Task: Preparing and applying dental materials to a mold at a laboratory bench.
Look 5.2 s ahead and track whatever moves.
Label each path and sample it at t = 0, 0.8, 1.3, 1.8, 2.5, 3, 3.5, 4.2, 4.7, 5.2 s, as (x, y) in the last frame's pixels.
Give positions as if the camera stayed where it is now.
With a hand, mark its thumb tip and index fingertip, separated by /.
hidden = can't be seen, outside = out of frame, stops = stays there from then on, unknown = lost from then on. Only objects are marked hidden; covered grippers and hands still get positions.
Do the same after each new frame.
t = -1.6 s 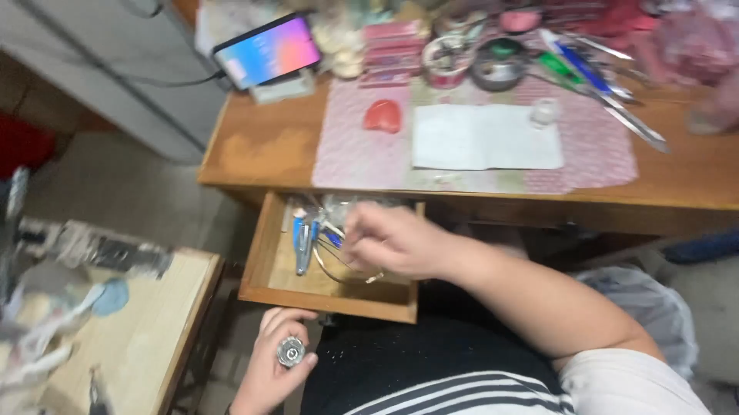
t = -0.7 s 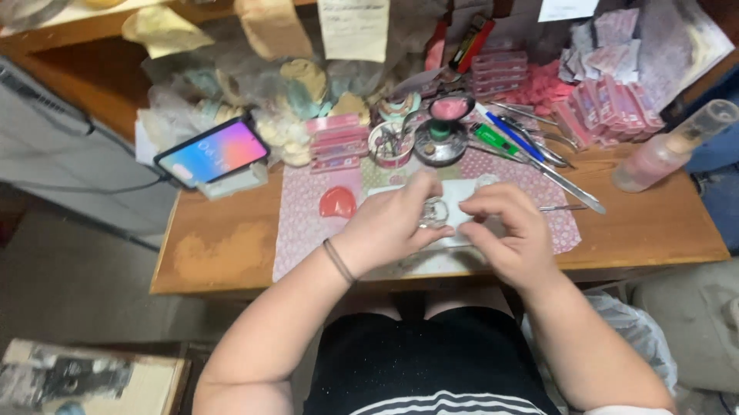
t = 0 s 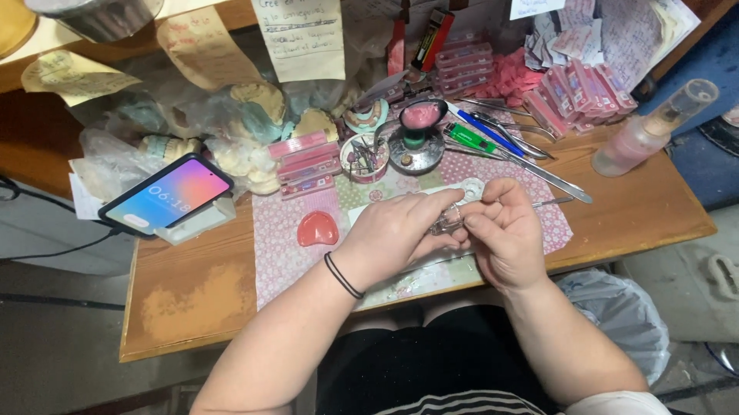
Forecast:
faceted glass dappen dish: (448, 219) (450, 226) (448, 226) (452, 224) (451, 231) (453, 227) (453, 235) (449, 234) (450, 233) (439, 249)
left hand: (459, 246)/(457, 193) (468, 253)/(464, 197) (466, 251)/(462, 200) (464, 245)/(469, 193) (457, 241)/(467, 215) (451, 239)/(467, 203) (465, 260)/(472, 210) (462, 257)/(468, 208) (456, 246)/(473, 213) (442, 264)/(442, 235)
right hand: (466, 217)/(489, 197) (469, 233)/(502, 222) (466, 236)/(500, 233) (466, 233)/(502, 229) (466, 243)/(507, 244) (464, 245)/(501, 234) (465, 249)/(508, 236) (462, 251)/(504, 243) (456, 254)/(504, 250) (478, 297)/(478, 289)

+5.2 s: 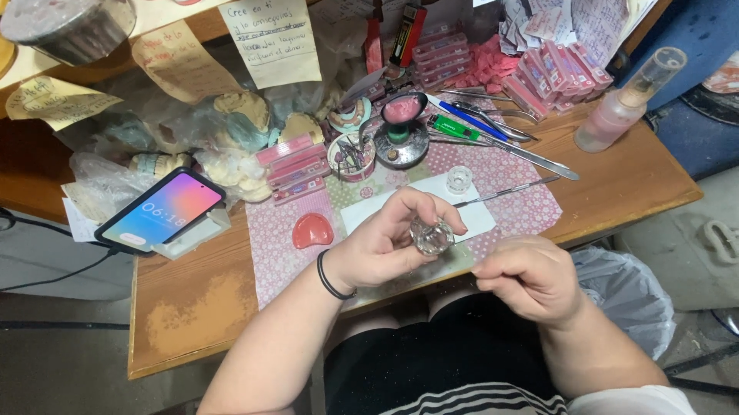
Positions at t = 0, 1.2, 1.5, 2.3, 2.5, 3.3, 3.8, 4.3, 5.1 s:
faceted glass dappen dish: (432, 236) (422, 235) (438, 233) (449, 223) (451, 230) (451, 237) (453, 238) (445, 231) (436, 222)
left hand: (437, 250)/(434, 222) (437, 254)/(449, 209) (447, 247)/(465, 206) (453, 237)/(465, 203) (452, 237)/(466, 209) (457, 249)/(463, 223) (460, 254)/(463, 218) (450, 242)/(456, 213) (433, 225)/(447, 204)
right hand: (476, 280)/(475, 273) (459, 286)/(447, 274) (438, 248)/(436, 236) (456, 239)/(464, 228) (460, 237)/(452, 227) (461, 248)/(463, 235) (464, 251)/(465, 242) (440, 255)/(460, 259) (445, 245)/(449, 243)

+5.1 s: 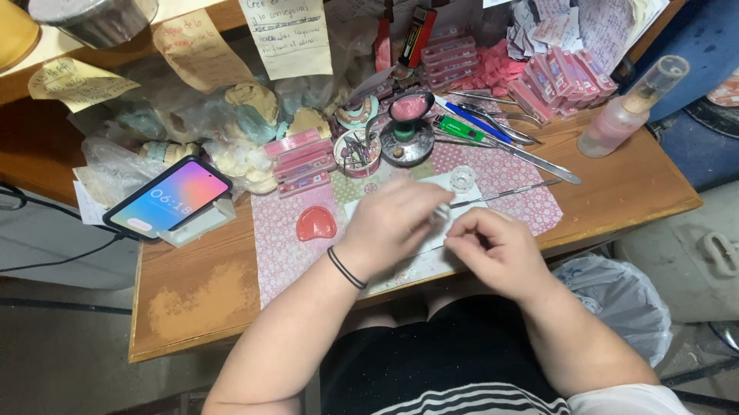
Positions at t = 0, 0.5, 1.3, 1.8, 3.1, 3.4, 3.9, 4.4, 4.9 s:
faceted glass dappen dish: (440, 214) (412, 215) (410, 218) stops
plastic bottle with cream cap: hidden hidden hidden hidden hidden hidden hidden outside (77, 182)
left hand: (437, 218)/(452, 197) (423, 240)/(422, 206) (438, 246)/(418, 201) (357, 287)/(365, 291) (123, 327)/(140, 315) outside outside outside (88, 253)/outside
right hand: (448, 239)/(452, 236) (483, 197)/(500, 216) (521, 195)/(506, 203) (509, 192)/(510, 178) (204, 111)/(191, 94) outside outside unknown

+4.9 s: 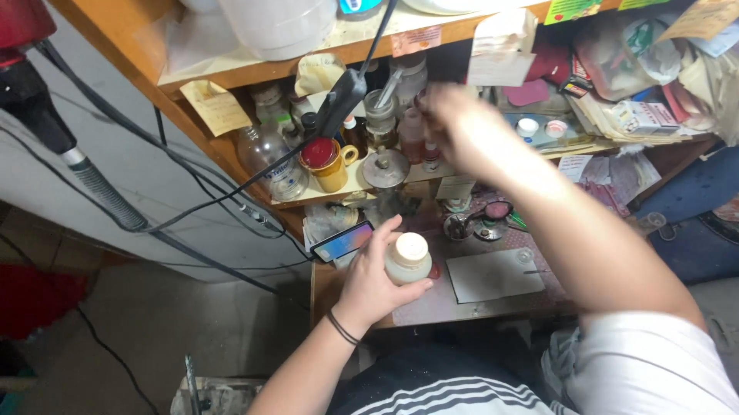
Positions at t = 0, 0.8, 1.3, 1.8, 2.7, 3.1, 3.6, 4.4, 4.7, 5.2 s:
plastic bottle with cream cap: (408, 261) (351, 301) (347, 287) (340, 278) stops
pink powder jar with white lid: hidden (445, 67) (404, 265) (380, 264) stops
small pink bottle with white cap: (431, 156) (431, 156) (431, 156) (431, 156) (431, 156) (431, 156) (431, 156) hidden hidden (441, 235)
left hand: (429, 289)/(397, 220) (369, 324)/(342, 271) (361, 301)/(343, 272) (356, 291)/(328, 261) (312, 342)/(292, 317) (318, 359)/(305, 338) (366, 347)/(361, 325) (421, 154)/(427, 147) (438, 241)/(432, 238) (433, 244)/(440, 227)
right hand: (427, 131)/(424, 109) (430, 65)/(447, 54) (400, 276)/(419, 265) (377, 252)/(389, 242) (393, 33)/(396, 23) (471, 71)/(523, 48) (562, 240)/(578, 237) (585, 246)/(589, 237) (537, 273)/(536, 265) (549, 272)/(543, 273)

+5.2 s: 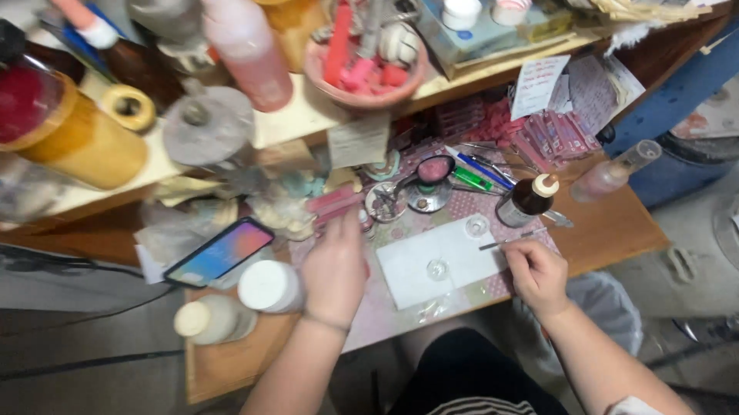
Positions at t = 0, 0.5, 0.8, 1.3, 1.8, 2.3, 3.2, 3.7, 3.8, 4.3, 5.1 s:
amber glass bottle: (523, 203) (528, 208) (524, 211) (496, 207) (438, 241) (421, 232) (425, 230) (431, 232) (429, 231) (419, 224) (420, 225)
cream dropper cap: (546, 183) (545, 187) (543, 188) (551, 194) (479, 243) (458, 233) (464, 240) (517, 214) (532, 205) (526, 204) (521, 213)
left hand: (348, 238)/(354, 212) (508, 271)/(508, 265) (519, 254)/(508, 225) (497, 236)/(491, 188) (449, 274)/(439, 216) (424, 260)/(419, 207) (409, 252)/(422, 213) (415, 247)/(426, 216) (417, 246)/(425, 215) (416, 248)/(415, 210) (421, 249)/(415, 210)
right hand: (512, 246)/(505, 249) (547, 194)/(561, 168) (524, 192)/(537, 183) (528, 180)/(532, 188) (473, 247)/(457, 227) (461, 238)/(453, 217) (465, 242)/(471, 229) (534, 205)/(526, 197) (556, 198)/(544, 191) (537, 193)/(540, 189) (525, 202)/(531, 201)

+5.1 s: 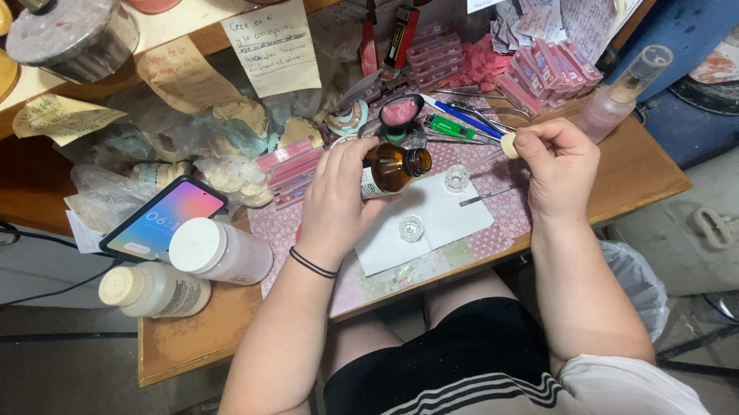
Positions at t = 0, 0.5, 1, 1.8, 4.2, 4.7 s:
cream dropper cap: (512, 145) (512, 146) (516, 142) (419, 143) hidden hidden
left hand: (390, 195)/(375, 141) (393, 196)/(376, 141) (393, 195)/(376, 141) (399, 204)/(375, 138) outside outside
right hand: (515, 130)/(524, 129) (516, 132)/(524, 131) (522, 126)/(528, 124) (379, 205)/(419, 111) unknown

